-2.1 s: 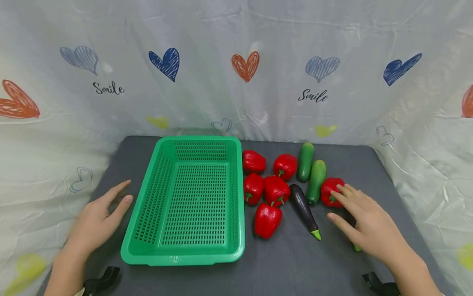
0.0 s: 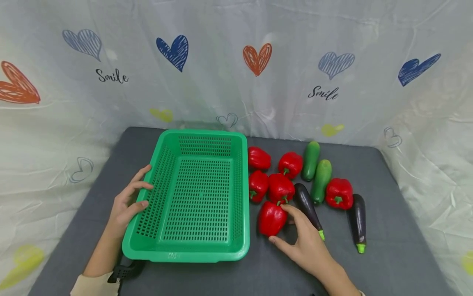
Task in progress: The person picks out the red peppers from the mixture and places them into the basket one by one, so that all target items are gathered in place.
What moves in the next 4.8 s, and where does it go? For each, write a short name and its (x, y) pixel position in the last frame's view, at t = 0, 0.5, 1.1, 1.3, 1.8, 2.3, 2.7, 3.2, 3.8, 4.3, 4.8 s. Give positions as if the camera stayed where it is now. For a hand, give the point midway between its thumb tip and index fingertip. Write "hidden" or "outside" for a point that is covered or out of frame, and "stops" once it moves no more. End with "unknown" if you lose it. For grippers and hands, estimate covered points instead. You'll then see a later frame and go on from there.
red bell pepper: (272, 219) (272, 218) (273, 215) (274, 213) (271, 198) (261, 194) (249, 195) (227, 191) (210, 186) (203, 183) (194, 176)
right hand: (274, 223) (274, 221) (276, 219) (277, 216) (273, 201) (264, 197) (253, 198) (230, 194) (210, 187) (202, 185) (194, 177)

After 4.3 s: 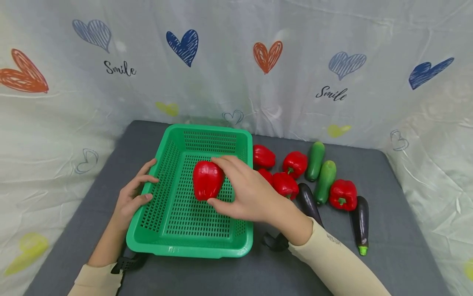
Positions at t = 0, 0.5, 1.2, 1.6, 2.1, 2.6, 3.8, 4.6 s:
red bell pepper: (208, 180) (200, 173) (190, 170) (183, 173) (175, 185) (171, 201) (172, 220) (172, 221)
right hand: (208, 182) (200, 174) (188, 171) (181, 175) (173, 186) (169, 204) (173, 218) (173, 219)

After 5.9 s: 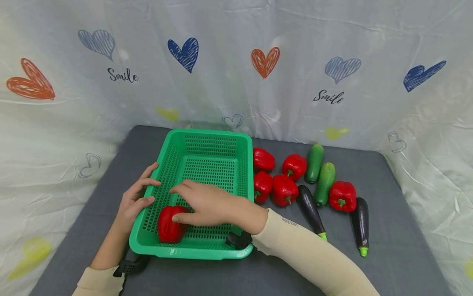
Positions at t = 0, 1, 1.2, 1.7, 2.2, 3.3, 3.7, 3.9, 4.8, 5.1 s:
right hand: (170, 206) (195, 200) (202, 199) (213, 198) (221, 195) (253, 172) (262, 172) (262, 173) (258, 181) (258, 183)

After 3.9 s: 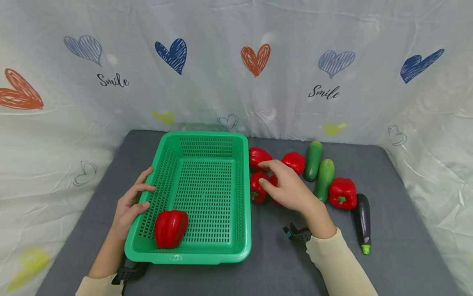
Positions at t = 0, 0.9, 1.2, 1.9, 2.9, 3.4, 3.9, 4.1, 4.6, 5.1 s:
red bell pepper: (259, 187) (259, 186) (259, 186) (260, 185) (264, 177) (267, 172) (268, 171) (267, 171) (265, 170) (264, 167)
right hand: (258, 174) (255, 182) (255, 183) (256, 180) (262, 172) (265, 168) (267, 166) (267, 167) (265, 167) (262, 164)

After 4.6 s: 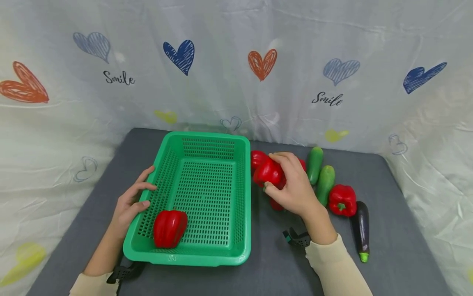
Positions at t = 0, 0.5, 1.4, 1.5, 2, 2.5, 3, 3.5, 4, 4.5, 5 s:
red bell pepper: (268, 173) (267, 170) (247, 162) (243, 162) (218, 163) (203, 172) (192, 181) (190, 190) (191, 204) (193, 213) (194, 225)
right hand: (267, 171) (265, 167) (244, 160) (240, 160) (216, 161) (199, 170) (187, 181) (185, 189) (184, 205) (187, 217) (188, 229)

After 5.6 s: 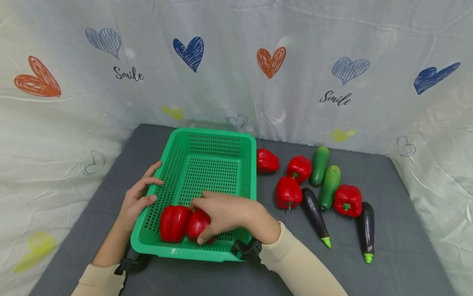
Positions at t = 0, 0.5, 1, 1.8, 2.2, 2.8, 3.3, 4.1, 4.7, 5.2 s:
right hand: (193, 228) (192, 227) (191, 225) (188, 221) (191, 216) (199, 211) (208, 204) (235, 178) (260, 150) (260, 152)

